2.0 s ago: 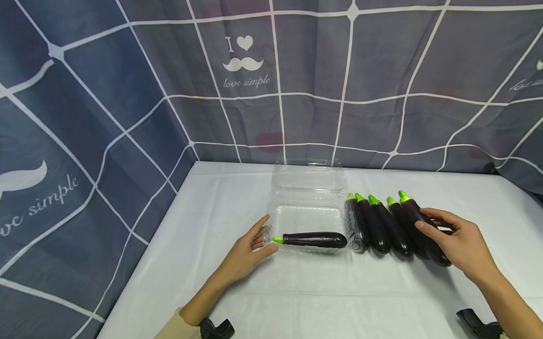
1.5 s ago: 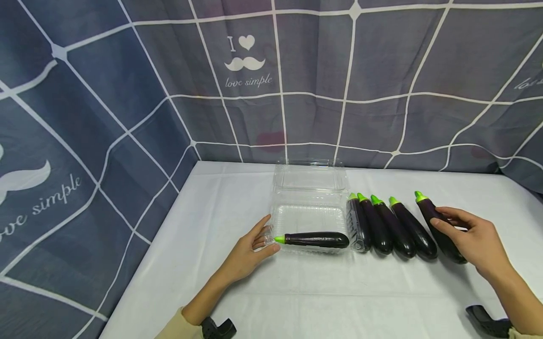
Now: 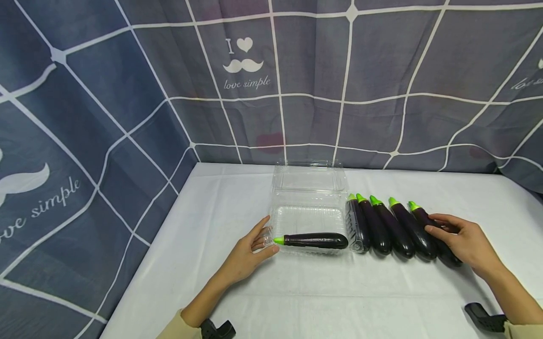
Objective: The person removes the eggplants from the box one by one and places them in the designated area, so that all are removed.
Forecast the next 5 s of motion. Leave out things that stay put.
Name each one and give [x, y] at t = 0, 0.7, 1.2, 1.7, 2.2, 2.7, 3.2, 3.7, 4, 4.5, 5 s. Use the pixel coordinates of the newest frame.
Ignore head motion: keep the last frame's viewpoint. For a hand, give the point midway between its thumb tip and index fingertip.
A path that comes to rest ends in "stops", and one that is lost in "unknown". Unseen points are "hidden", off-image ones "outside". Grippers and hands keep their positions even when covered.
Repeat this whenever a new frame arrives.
right hand: [430, 224] [430, 223] [430, 221] [427, 219] [429, 218] [432, 218] [428, 214] [402, 214] [379, 216] [348, 219] [324, 227]

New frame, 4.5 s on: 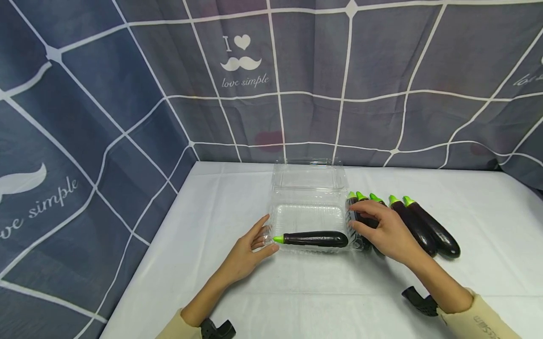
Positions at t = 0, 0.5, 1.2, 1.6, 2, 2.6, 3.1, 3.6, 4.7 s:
dark purple eggplant with green stem: [313, 239] [313, 239] [313, 239] [312, 239] [313, 234] [315, 231] [313, 227] [314, 222] [334, 217]
right hand: [347, 218] [324, 226] [305, 228] [304, 234] [306, 230] [307, 227] [307, 223] [309, 219] [329, 211]

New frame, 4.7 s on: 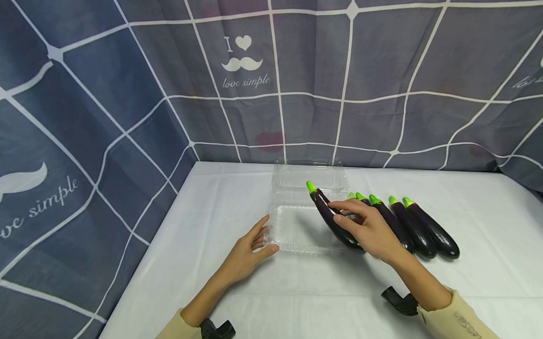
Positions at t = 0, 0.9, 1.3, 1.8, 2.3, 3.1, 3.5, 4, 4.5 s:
dark purple eggplant with green stem: [334, 218] [372, 219] [397, 219] [422, 222] [445, 224] [464, 224] [457, 228] [455, 232] [455, 232]
right hand: [330, 212] [370, 211] [396, 210] [423, 213] [444, 215] [464, 215] [458, 219] [453, 223] [453, 223]

